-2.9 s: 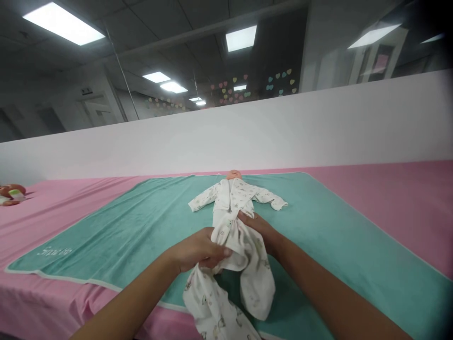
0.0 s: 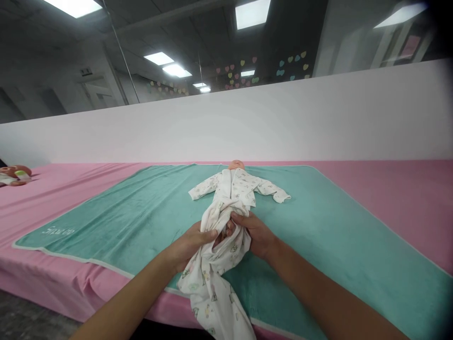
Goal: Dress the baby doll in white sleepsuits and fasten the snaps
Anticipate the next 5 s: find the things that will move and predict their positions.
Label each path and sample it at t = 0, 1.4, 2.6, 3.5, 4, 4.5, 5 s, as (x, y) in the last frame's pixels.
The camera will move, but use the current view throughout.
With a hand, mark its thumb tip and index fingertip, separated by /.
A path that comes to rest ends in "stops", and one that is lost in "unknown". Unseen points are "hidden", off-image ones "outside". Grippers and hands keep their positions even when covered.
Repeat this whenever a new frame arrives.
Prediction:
white patterned baby pants: (221, 257) (214, 256) (215, 277) (218, 282) (217, 259) (222, 248) (216, 243)
left hand: (220, 227)/(231, 225) (200, 229)/(198, 211) (225, 259)/(226, 258) (227, 265)/(221, 262) (233, 245)/(242, 240) (237, 227)/(235, 222) (214, 205)/(210, 213)
right hand: (232, 214)/(228, 225) (234, 207)/(230, 212) (238, 257)/(230, 239) (244, 250)/(228, 239) (248, 227)/(241, 215) (255, 220)/(253, 212) (251, 214)/(251, 215)

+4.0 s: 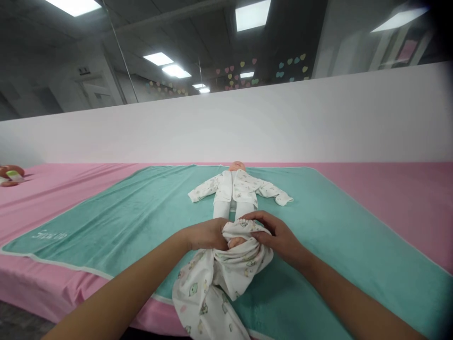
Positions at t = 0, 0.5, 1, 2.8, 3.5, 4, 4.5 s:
white patterned baby pants: (221, 267) (225, 255) (218, 250) (218, 258) (219, 256) (226, 257) (222, 254)
left hand: (237, 253)/(247, 246) (241, 232)/(238, 226) (216, 209)/(212, 217) (218, 217)/(224, 220) (212, 207)/(223, 212) (222, 229)/(227, 225) (210, 205)/(223, 209)
right hand: (254, 232)/(245, 219) (260, 224)/(257, 215) (255, 218)/(255, 219) (220, 206)/(221, 206) (216, 216)/(213, 213) (227, 208)/(222, 209) (220, 236)/(215, 226)

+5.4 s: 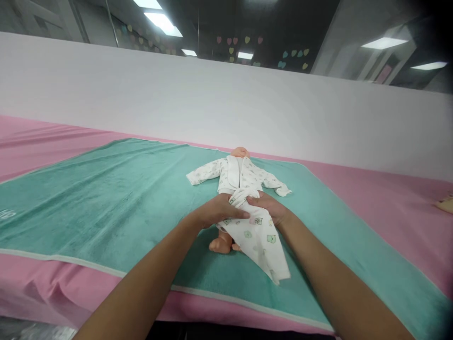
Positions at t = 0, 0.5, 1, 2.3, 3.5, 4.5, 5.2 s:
white patterned baby pants: (255, 230) (250, 225) (245, 231) (246, 224) stops
left hand: (251, 216)/(251, 208) (239, 199)/(248, 202) (245, 201)/(250, 203) (250, 211)/(252, 202) (242, 195)/(246, 199) (250, 211)/(250, 203) (245, 206)/(251, 199)
right hand: (248, 199)/(236, 197) (249, 193)/(237, 201) (245, 209)/(233, 204) (245, 203)/(237, 195) (252, 206)/(245, 197) (253, 214)/(239, 199) (247, 206)/(236, 198)

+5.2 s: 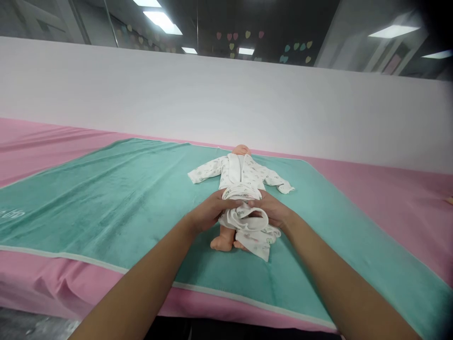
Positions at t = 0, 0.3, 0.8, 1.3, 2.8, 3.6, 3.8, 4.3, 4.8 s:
right hand: (247, 204)/(237, 196) (245, 215)/(234, 196) (242, 211)/(234, 199) (242, 208)/(235, 195) stops

